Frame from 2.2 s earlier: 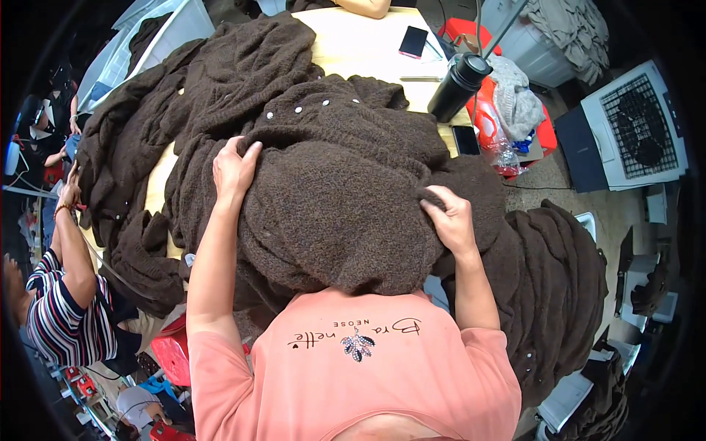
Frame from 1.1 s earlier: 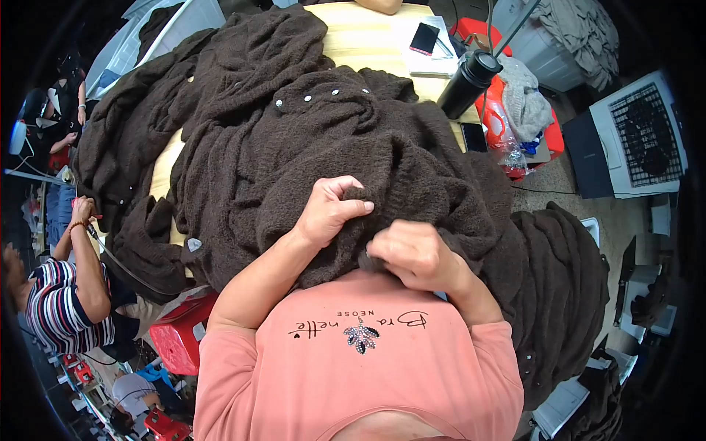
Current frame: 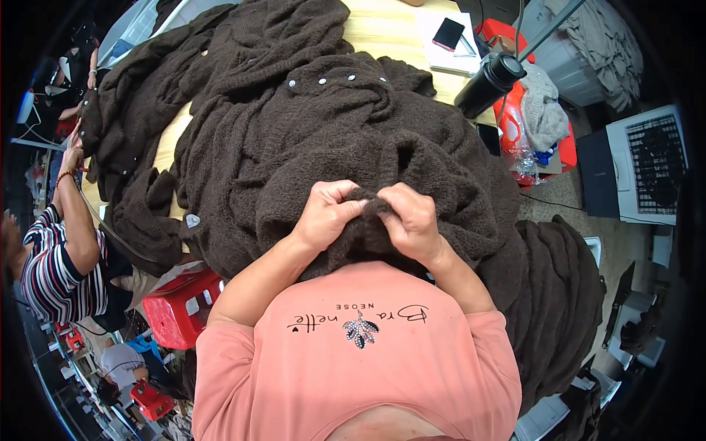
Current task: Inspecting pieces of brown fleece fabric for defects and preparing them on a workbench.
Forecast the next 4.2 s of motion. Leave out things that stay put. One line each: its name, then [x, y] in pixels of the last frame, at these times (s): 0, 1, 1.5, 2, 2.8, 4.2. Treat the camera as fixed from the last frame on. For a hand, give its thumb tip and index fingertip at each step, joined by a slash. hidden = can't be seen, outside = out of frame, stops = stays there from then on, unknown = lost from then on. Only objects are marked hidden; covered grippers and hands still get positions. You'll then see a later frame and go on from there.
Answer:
left hand: [370, 203]/[368, 206] [358, 205]/[367, 195] [349, 206]/[360, 194] [353, 201]/[360, 193] [353, 214]/[356, 206] [342, 183]/[347, 178]
right hand: [383, 209]/[380, 196] [380, 208]/[372, 196] [378, 205]/[371, 196] [382, 203]/[375, 190] [369, 215]/[368, 204] [441, 217]/[441, 204]

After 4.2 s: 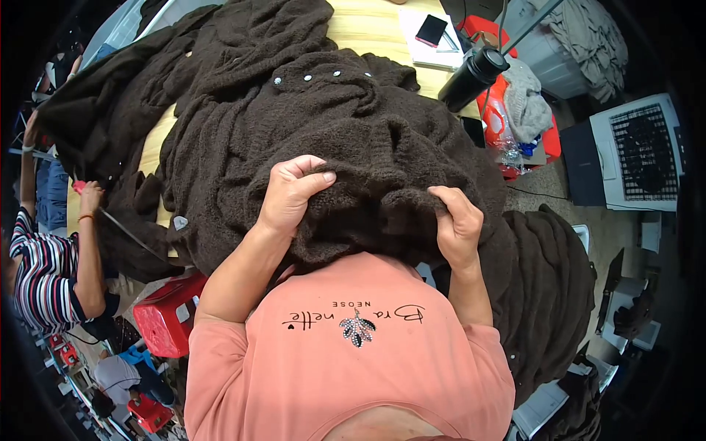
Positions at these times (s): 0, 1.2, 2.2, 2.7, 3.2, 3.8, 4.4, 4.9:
brown fleece garment: [373, 187] [326, 182] [336, 172] [340, 176] [340, 179] [336, 179] stops
left hand: [332, 175]/[336, 170] [359, 174]/[361, 178] [359, 185]/[363, 176] [353, 191]/[358, 184] [355, 194]/[359, 186] [355, 190]/[354, 188] [365, 197]/[369, 195] [366, 203]/[370, 198]
right hand: [431, 206]/[430, 194] [377, 187]/[362, 183] [381, 184]/[365, 178] [383, 188]/[368, 183] [384, 191]/[366, 189] [380, 186]/[368, 185] [390, 199]/[371, 192] [373, 193]/[370, 194]

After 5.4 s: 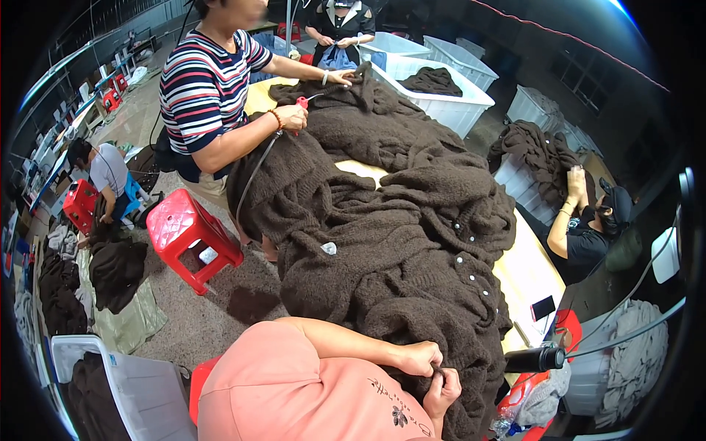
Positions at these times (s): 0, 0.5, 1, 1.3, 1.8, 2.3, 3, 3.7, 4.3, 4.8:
left hand: [428, 375]/[430, 373] [441, 367]/[433, 368] [436, 374]/[433, 370] [433, 375]/[430, 374] [438, 368]/[434, 371] [437, 369]/[437, 368] [432, 368]/[437, 368] [429, 365]/[432, 365] [428, 367]/[432, 364] [435, 373]/[436, 370]
right hand: [440, 374]/[439, 374] [439, 393]/[446, 382] [430, 397]/[430, 391] [432, 383]/[432, 377] [439, 381]/[439, 376] [439, 380]/[438, 373] [438, 379]/[435, 372] [436, 378]/[432, 373] [454, 386]/[455, 375] [433, 388]/[445, 371]

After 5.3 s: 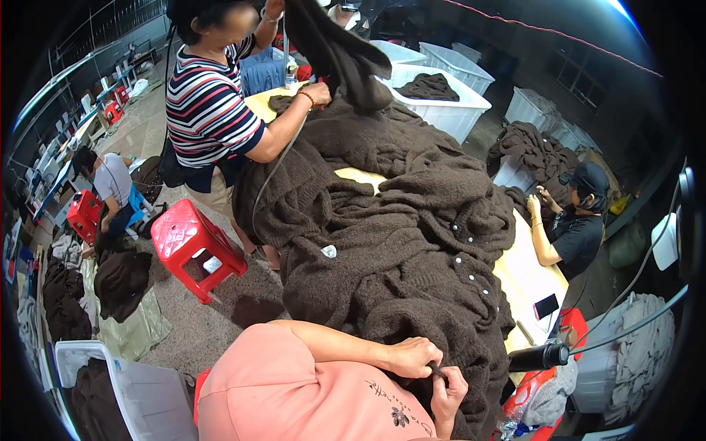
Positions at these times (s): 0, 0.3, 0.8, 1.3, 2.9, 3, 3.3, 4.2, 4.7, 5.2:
brown fleece garment: [432, 346] [433, 345] [435, 352] [454, 374] [448, 361] [448, 361] [449, 361] [460, 359] [442, 359] [447, 364]
left hand: [425, 371]/[430, 366] [432, 367]/[436, 364] [437, 351]/[438, 351] [449, 333]/[454, 336] [435, 362]/[447, 363] [435, 362]/[447, 363] [436, 360]/[449, 361] [406, 221]/[400, 201] [414, 324]/[436, 317] [433, 373]/[433, 359]
right hand: [437, 375]/[438, 374] [444, 374]/[445, 372] [439, 384]/[455, 373] [467, 418]/[475, 412] [442, 380]/[445, 361] [442, 380]/[444, 362] [440, 380]/[443, 369] [491, 415]/[500, 410] [466, 401]/[477, 391] [472, 404]/[478, 398]

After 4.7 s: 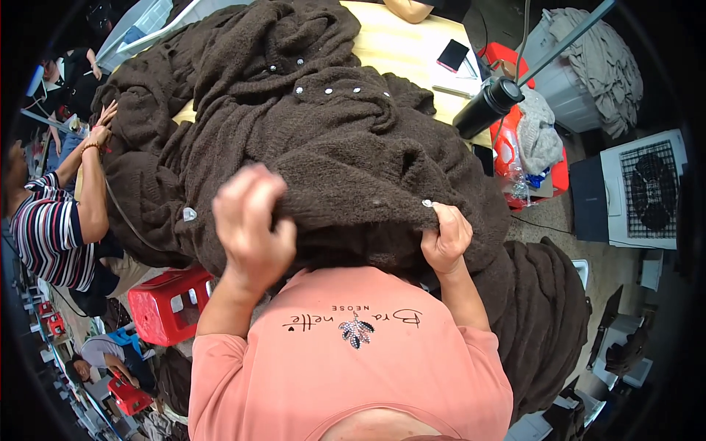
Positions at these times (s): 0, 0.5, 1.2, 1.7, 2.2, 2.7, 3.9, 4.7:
brown fleece garment: [364, 201] [374, 202] [344, 211] [205, 172] [217, 158] [216, 152] [221, 152] [200, 178]
left hand: [278, 211]/[281, 187] [369, 222]/[359, 206] [279, 184]/[287, 172] [112, 173]/[118, 158] [132, 164]/[149, 156] [139, 162]/[152, 156] [142, 180]/[156, 161] [154, 174]/[162, 168]
right hand: [436, 218]/[434, 204] [444, 219]/[444, 210] [387, 217]/[382, 207] [208, 192]/[191, 186] [195, 173]/[189, 170] [204, 174]/[195, 168] [201, 176]/[198, 172] [222, 184]/[202, 172]

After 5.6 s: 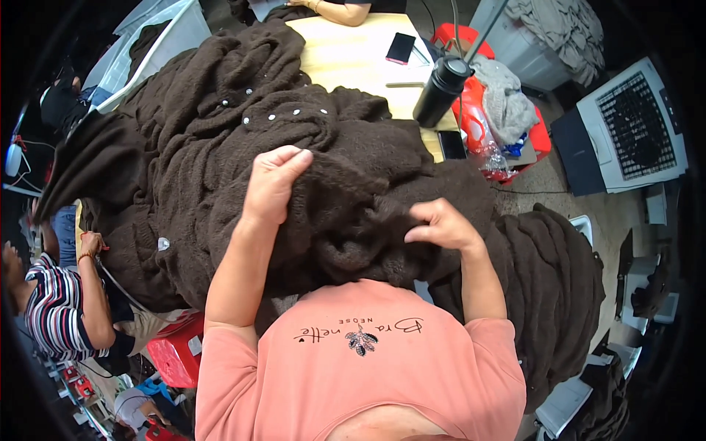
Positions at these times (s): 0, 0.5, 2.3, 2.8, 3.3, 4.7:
brown fleece garment: [353, 215] [352, 231] [306, 219] [305, 220] [307, 222] [305, 229]
left hand: [313, 159]/[317, 166] [307, 208]/[309, 204] [311, 233]/[312, 229] [315, 233]/[312, 231] [319, 238]/[320, 235] [247, 196]/[256, 187]
right hand: [411, 233]/[415, 221] [469, 222]/[469, 208] [323, 246]/[329, 239] [328, 233]/[326, 229] [327, 233]/[323, 232] [382, 237]/[394, 213]

